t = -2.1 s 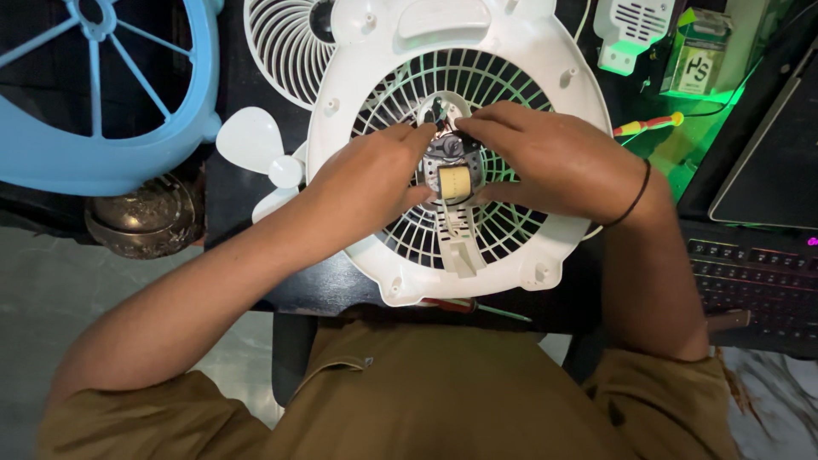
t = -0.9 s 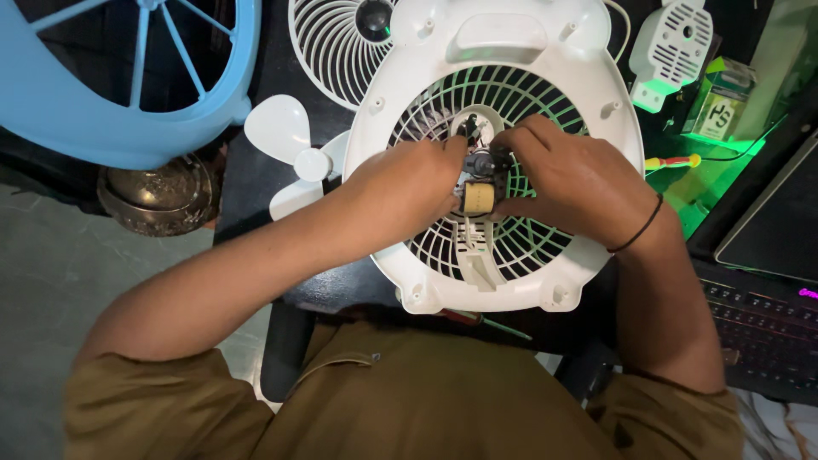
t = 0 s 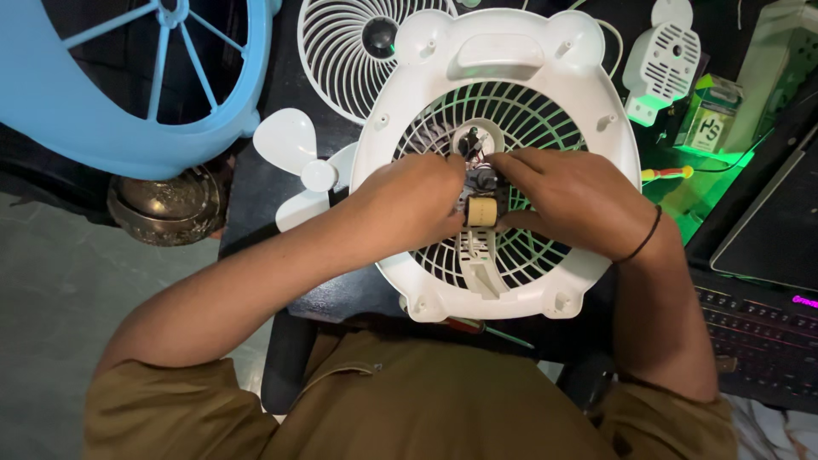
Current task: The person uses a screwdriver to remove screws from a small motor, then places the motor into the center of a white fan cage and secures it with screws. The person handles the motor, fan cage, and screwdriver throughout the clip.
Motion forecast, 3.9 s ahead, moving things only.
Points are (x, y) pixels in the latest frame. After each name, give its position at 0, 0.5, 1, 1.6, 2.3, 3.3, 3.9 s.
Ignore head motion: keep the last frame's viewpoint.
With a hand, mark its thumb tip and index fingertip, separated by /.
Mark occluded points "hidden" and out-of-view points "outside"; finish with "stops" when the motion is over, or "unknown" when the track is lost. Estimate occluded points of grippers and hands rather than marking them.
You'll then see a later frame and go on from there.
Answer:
white plastic fan cage housing: (492, 174) (492, 174) (492, 174) (494, 173) (494, 183) (491, 187) (486, 192)
small motor with yellow coil: (482, 195) (483, 195) (479, 194) (486, 191) (499, 190) (490, 193) (483, 196)
left hand: (454, 214)/(443, 186) (457, 213)/(447, 187) (408, 122)/(367, 49) (391, 243)/(392, 192) (486, 324)/(481, 344) (405, 127)/(379, 63) (404, 131)/(376, 82)
right hand: (508, 223)/(497, 157) (505, 223)/(495, 157) (505, 223)/(493, 151) (531, 202)/(508, 143) (542, 179)/(510, 153) (496, 226)/(484, 165) (502, 231)/(485, 166)

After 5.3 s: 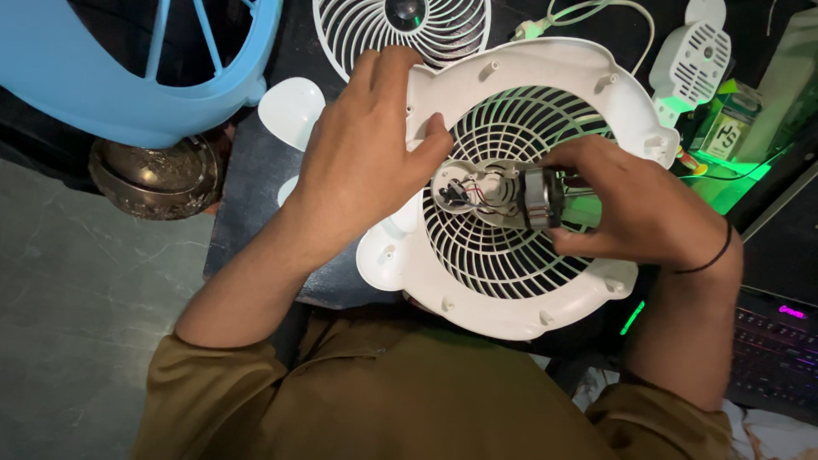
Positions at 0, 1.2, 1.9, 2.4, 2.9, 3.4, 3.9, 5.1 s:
small motor with yellow coil: (539, 198) (571, 204) (567, 203) (568, 203) (557, 203) (541, 197) (536, 201) (509, 186)
left hand: (435, 123)/(410, 67) (438, 119)/(408, 57) (472, 198)/(462, 199) (485, 204)/(482, 207) (478, 196)/(473, 200) (476, 196)/(477, 194) (491, 187)/(503, 170) (413, 134)/(429, 105)
right hand: (560, 234)/(548, 160) (583, 242)/(572, 161) (576, 240)/(569, 158) (576, 239)/(569, 158) (569, 237)/(558, 162) (540, 232)/(538, 160) (521, 233)/(530, 165) (511, 220)/(513, 151)

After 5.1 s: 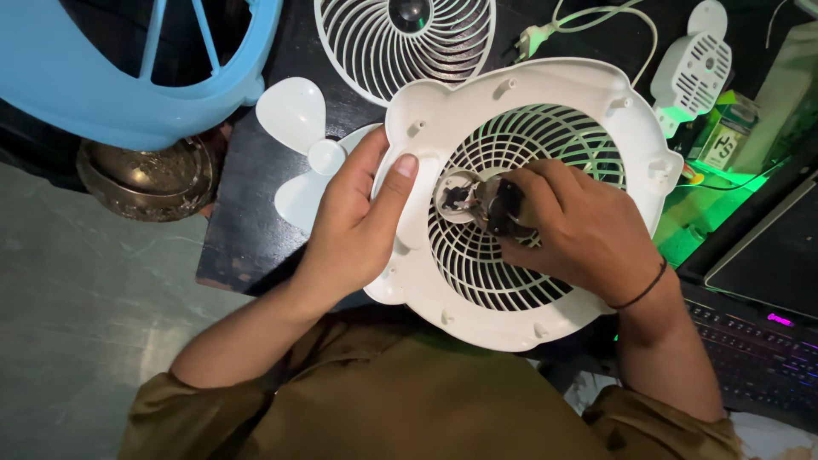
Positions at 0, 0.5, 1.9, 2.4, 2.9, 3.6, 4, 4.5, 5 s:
small motor with yellow coil: (506, 208) (508, 208) (531, 217) (532, 216) (533, 216) (532, 216) (531, 215) (529, 217) (530, 211)
left hand: (409, 161)/(426, 128) (402, 159)/(419, 119) (487, 235)/(500, 193) (489, 235)/(508, 183) (495, 236)/(509, 189) (493, 237)/(514, 185) (491, 242)/(510, 188) (487, 234)/(501, 190) (487, 181)/(514, 120)
right hand: (507, 243)/(511, 174) (508, 242)/(513, 174) (543, 247)/(549, 187) (543, 246)/(551, 189) (544, 246)/(552, 190) (555, 246)/(554, 194) (546, 242)/(553, 195) (546, 246)/(551, 196) (564, 235)/(582, 185)

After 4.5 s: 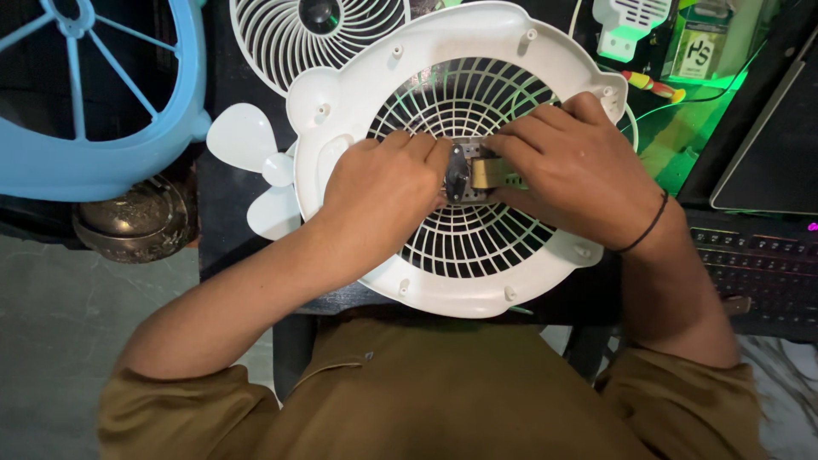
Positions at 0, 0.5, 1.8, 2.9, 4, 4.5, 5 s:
left hand: (437, 199)/(438, 152) (399, 144)/(397, 74) (363, 289)/(338, 299) (415, 235)/(408, 235) (427, 235)/(416, 228) (418, 227)/(415, 229) (417, 228)/(416, 229)
right hand: (501, 198)/(490, 145) (510, 182)/(507, 124) (538, 95)/(539, 71) (477, 257)/(451, 235) (476, 237)/(457, 219) (475, 234)/(451, 207) (482, 236)/(448, 210)

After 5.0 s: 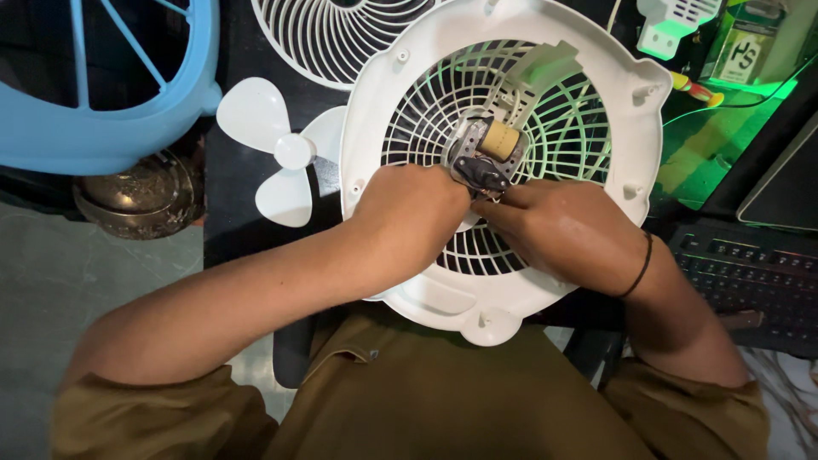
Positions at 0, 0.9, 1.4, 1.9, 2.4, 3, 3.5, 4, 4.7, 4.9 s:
small motor with yellow coil: (491, 153) (489, 152) (492, 154) (482, 147) (506, 139) stops
left hand: (439, 218)/(438, 219) (461, 216)/(433, 216) (461, 218)/(432, 214) (458, 208)/(435, 211) (433, 214)/(435, 209) (427, 204)/(429, 202) (451, 206)/(448, 197) (450, 225)/(453, 194) (447, 217)/(450, 197) (448, 217)/(449, 197)
right hand: (508, 232)/(474, 202) (498, 204)/(514, 128) (494, 216)/(517, 116) (485, 202)/(495, 108) (507, 181)/(518, 110) (502, 183)/(511, 100) (503, 179)/(512, 93) stops

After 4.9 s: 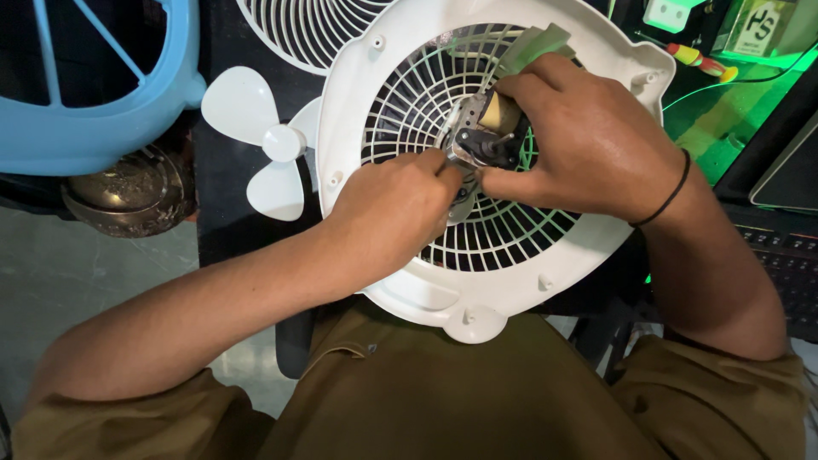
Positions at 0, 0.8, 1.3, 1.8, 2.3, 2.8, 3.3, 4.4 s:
small motor with yellow coil: (491, 129) (490, 130) (481, 137) (475, 139) (476, 143) (487, 143) stops
black-handled screwdriver: hidden hidden hidden hidden hidden hidden (709, 70) (786, 92)
left hand: (439, 214)/(440, 192) (428, 200)/(449, 184) (423, 199)/(442, 190) (420, 205)/(431, 202) (418, 204)/(438, 200) (417, 207)/(437, 203) (419, 210)/(437, 207) (436, 212)/(436, 211)
right hand: (494, 176)/(507, 83) (494, 179)/(505, 82) (487, 187)/(497, 93) (483, 188)/(487, 92) (486, 196)/(490, 91) (669, 147)/(692, 95) (700, 77)/(717, 46) (795, 129)/(810, 122)

